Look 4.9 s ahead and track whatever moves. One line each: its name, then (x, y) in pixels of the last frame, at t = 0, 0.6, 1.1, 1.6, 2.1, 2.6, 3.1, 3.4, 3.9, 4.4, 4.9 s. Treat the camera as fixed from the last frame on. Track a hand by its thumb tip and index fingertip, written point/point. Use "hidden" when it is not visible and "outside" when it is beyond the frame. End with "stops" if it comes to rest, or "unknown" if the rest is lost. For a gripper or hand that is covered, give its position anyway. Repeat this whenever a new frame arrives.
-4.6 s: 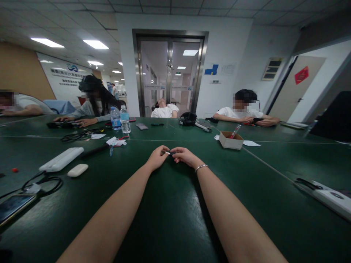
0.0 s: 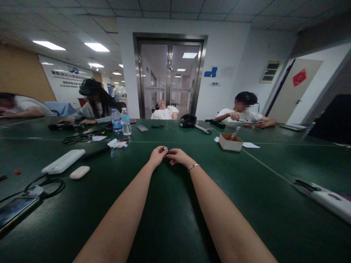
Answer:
left hand: (169, 150)/(168, 149) (169, 154)/(167, 152) (167, 153)/(166, 153) (168, 153)/(167, 154) (168, 153)/(167, 154) (167, 153)/(167, 154) (168, 152)/(166, 154) (168, 152)/(167, 155) (167, 153)/(167, 155) stops

